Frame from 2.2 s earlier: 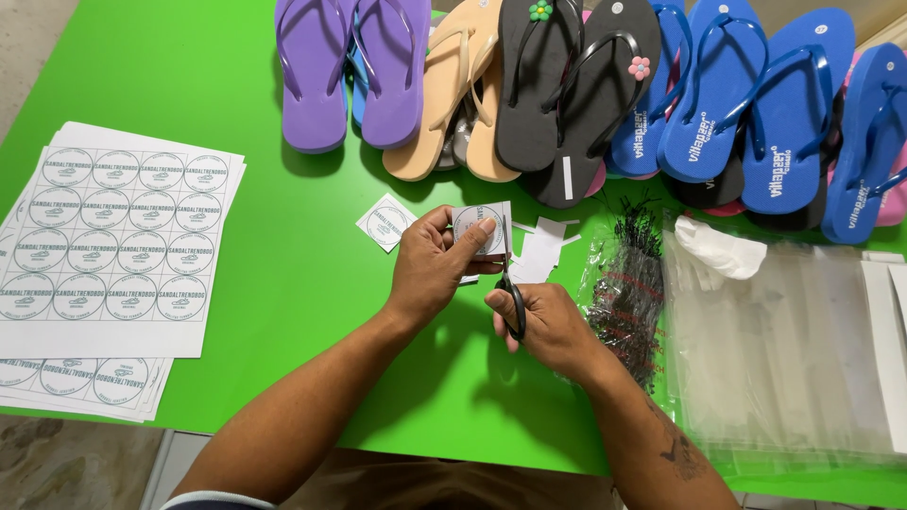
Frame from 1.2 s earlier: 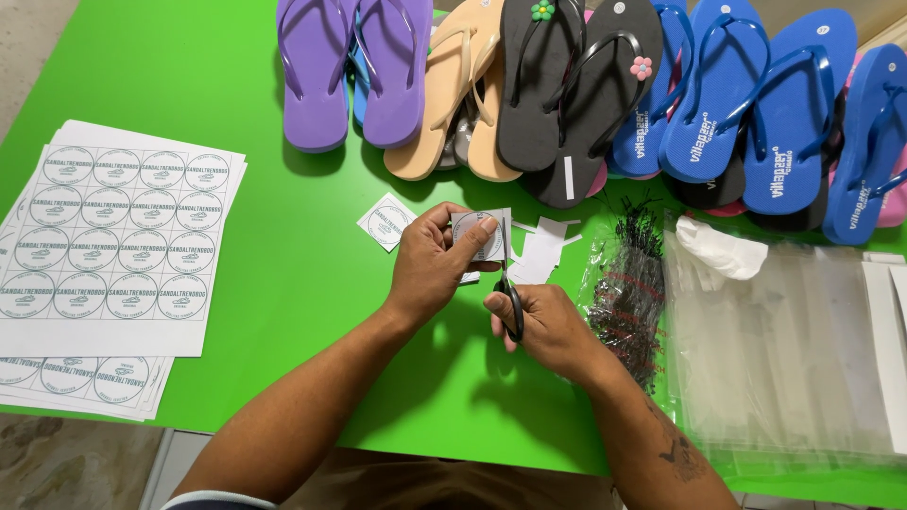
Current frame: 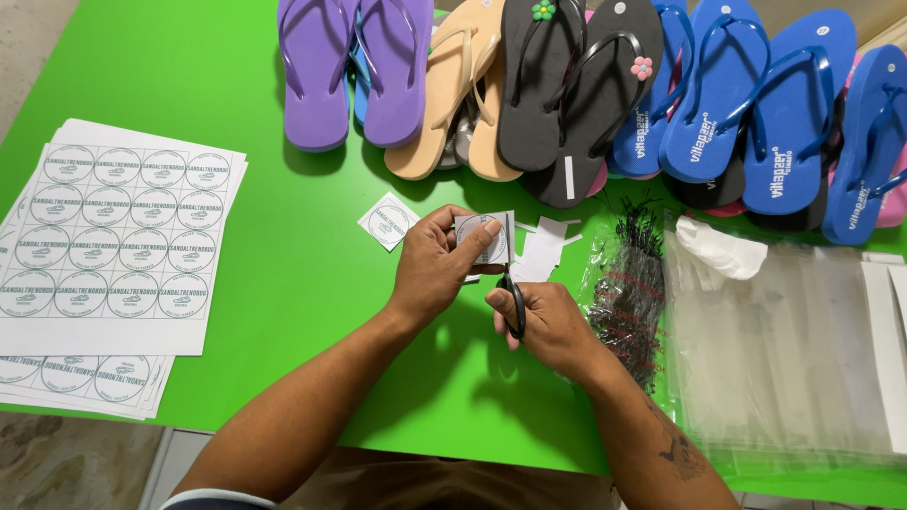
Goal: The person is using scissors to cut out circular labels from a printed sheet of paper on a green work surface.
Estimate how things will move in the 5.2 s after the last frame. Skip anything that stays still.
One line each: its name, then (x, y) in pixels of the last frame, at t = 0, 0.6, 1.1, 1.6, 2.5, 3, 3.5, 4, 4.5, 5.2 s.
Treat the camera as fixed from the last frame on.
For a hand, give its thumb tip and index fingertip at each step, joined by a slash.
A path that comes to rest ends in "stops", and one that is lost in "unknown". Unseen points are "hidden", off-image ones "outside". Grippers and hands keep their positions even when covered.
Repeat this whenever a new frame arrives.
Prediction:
black-handled scissors: (509, 280) (508, 279) (513, 278) (512, 277) (511, 278) (530, 265) (599, 256) (603, 257) (512, 274) (507, 279)
square paper label with round logo: (483, 238) (482, 238) (486, 244) (486, 243) (484, 242) (485, 242) (495, 256) (511, 235) (479, 210) (479, 212)
left hand: (498, 222)/(491, 229) (498, 222)/(490, 228) (500, 229)/(494, 233) (502, 228)/(495, 232) (501, 227)/(493, 232) (500, 226)/(494, 230) (514, 259)/(509, 249) (522, 246)/(512, 242) (488, 214)/(482, 223) (487, 213)/(480, 224)
right hand: (488, 284)/(498, 333) (487, 284)/(499, 333) (490, 284)/(496, 328) (490, 282)/(497, 329) (488, 280)/(500, 332) (514, 261)/(502, 312) (526, 254)/(556, 234) (533, 251)/(563, 232) (504, 280)/(491, 319) (489, 289)/(493, 333)

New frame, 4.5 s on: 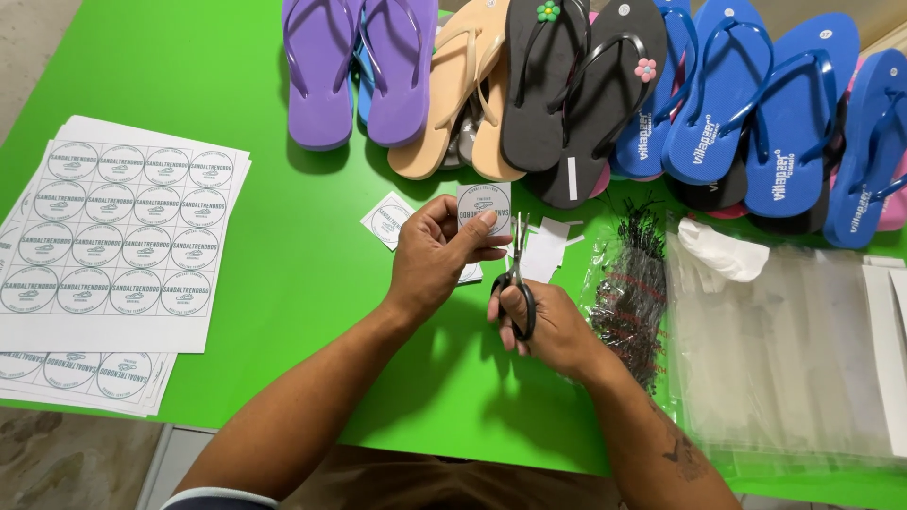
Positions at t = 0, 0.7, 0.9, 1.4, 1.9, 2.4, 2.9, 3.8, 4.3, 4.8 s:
right hand: (507, 279)/(494, 318) (492, 288)/(495, 333) (492, 289)/(495, 333) (493, 287)/(496, 333) (489, 286)/(497, 333) (487, 286)/(499, 334) (492, 284)/(499, 329) (503, 288)/(496, 321) stops

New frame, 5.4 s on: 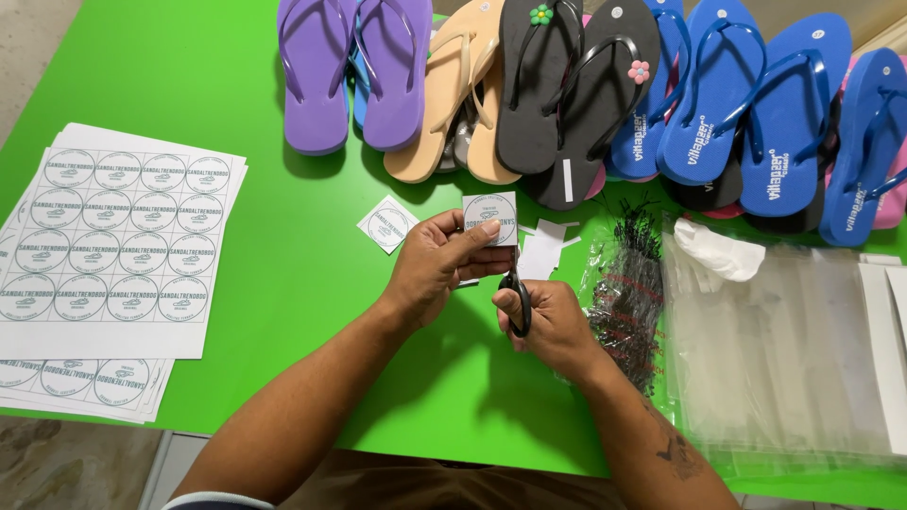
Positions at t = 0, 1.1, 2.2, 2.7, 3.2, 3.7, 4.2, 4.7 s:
black-handled scissors: (514, 276) (588, 258) (616, 259) (584, 263) (574, 262) (526, 278) (525, 275) (553, 274)
square paper label with round logo: (490, 220) (506, 242) (533, 262) (497, 261) (456, 262) (455, 278) stops
square paper label with round logo: (387, 224) (387, 224) (387, 224) (387, 224) (387, 224) (387, 224) (382, 228) (405, 230)
left hand: (497, 224)/(490, 229) (518, 251)/(505, 250) (509, 264)/(504, 258) (496, 249)/(492, 229) (450, 256)/(445, 259) (434, 231)/(412, 250) (402, 234)/(360, 203) (423, 244)/(411, 203)
right hand: (495, 287)/(501, 330) (521, 260)/(529, 259) (542, 246)/(573, 231) (515, 263)/(545, 240) (509, 262)/(540, 239) (476, 305)/(484, 273) (472, 309)/(477, 278) (490, 282)/(513, 251)

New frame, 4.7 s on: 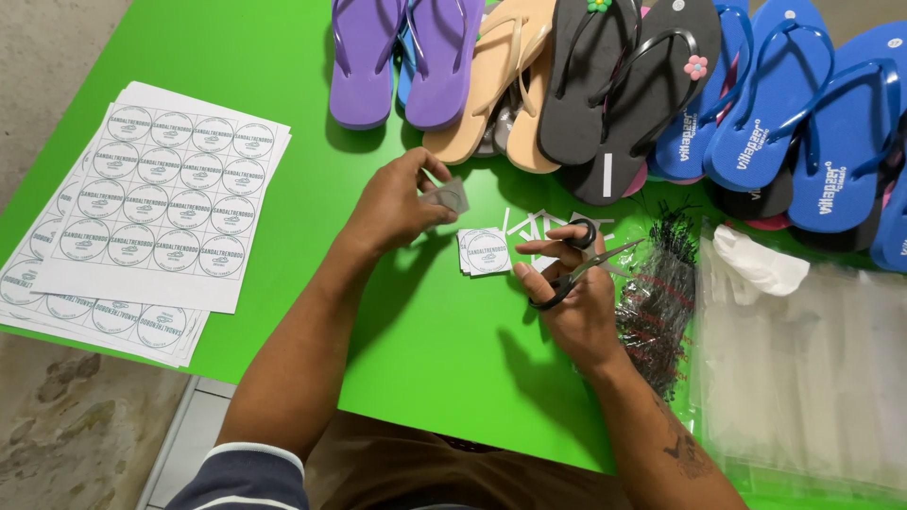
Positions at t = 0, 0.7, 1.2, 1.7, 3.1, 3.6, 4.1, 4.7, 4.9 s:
black-handled scissors: (582, 265) (649, 255) (583, 246) (534, 271) (535, 267) (534, 266) (533, 265) (529, 271) (529, 271)
square paper label with round logo: (445, 200) (571, 218) (533, 182) (512, 176) (523, 184) (522, 183) (522, 185) (511, 188) (511, 192)
left hand: (453, 225)/(446, 183) (546, 240)/(535, 239) (528, 204)/(519, 210) (525, 198)/(513, 207) (527, 205)/(517, 214) (526, 203)/(514, 213) (525, 202)/(513, 212) (522, 192)/(513, 201) (526, 198)/(516, 205)
right hand: (518, 267)/(544, 239) (576, 237)/(612, 228) (560, 245)/(536, 278) (526, 279)/(513, 321) (523, 272)/(520, 324) (521, 271)/(520, 324) (519, 271)/(519, 324) (510, 277)/(519, 325) (514, 279)/(519, 327)

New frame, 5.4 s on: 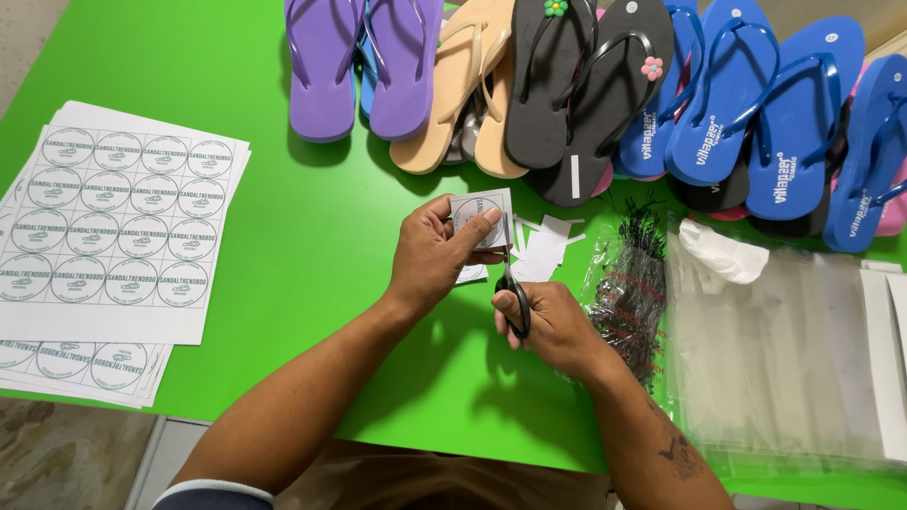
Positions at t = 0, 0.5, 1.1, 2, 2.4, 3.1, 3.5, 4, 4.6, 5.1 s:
square paper label with round logo: (482, 220) (480, 219) (486, 226) (483, 226) (484, 225) (492, 238) stops

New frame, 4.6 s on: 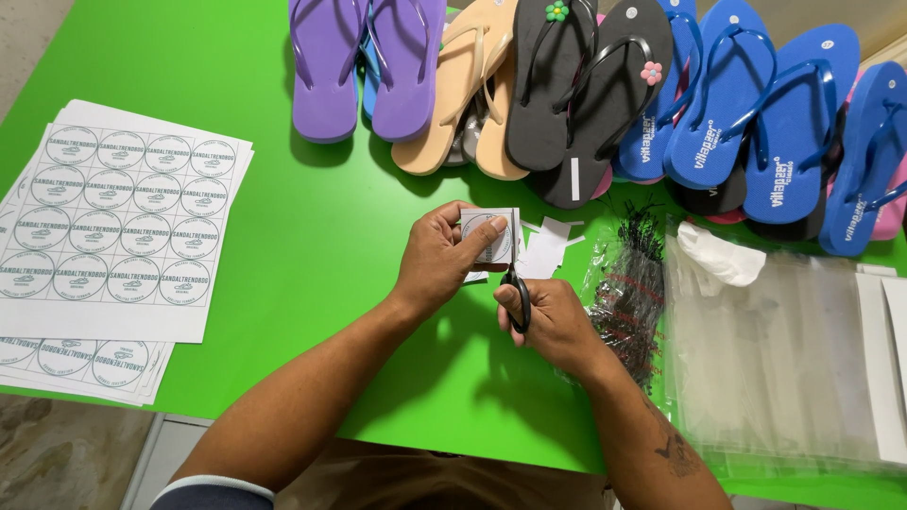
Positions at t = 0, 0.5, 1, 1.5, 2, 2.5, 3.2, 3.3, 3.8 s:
black-handled scissors: (513, 272) (514, 271) (534, 256) (599, 259) (584, 256) (512, 278) stops
square paper label with round logo: (489, 235) (490, 237) (482, 235) (502, 250) (500, 214) (489, 213) stops
left hand: (502, 222)/(498, 225) (503, 227)/(498, 227) (501, 225)/(494, 223) (519, 259)/(506, 213) (510, 223)/(496, 230) (495, 215)/(479, 224) stops
right hand: (495, 282)/(502, 328) (497, 281)/(502, 327) (538, 250)/(506, 309) (529, 257)/(555, 242) (519, 262)/(529, 257) (511, 289)/(489, 325) (506, 285)/(500, 335) stops

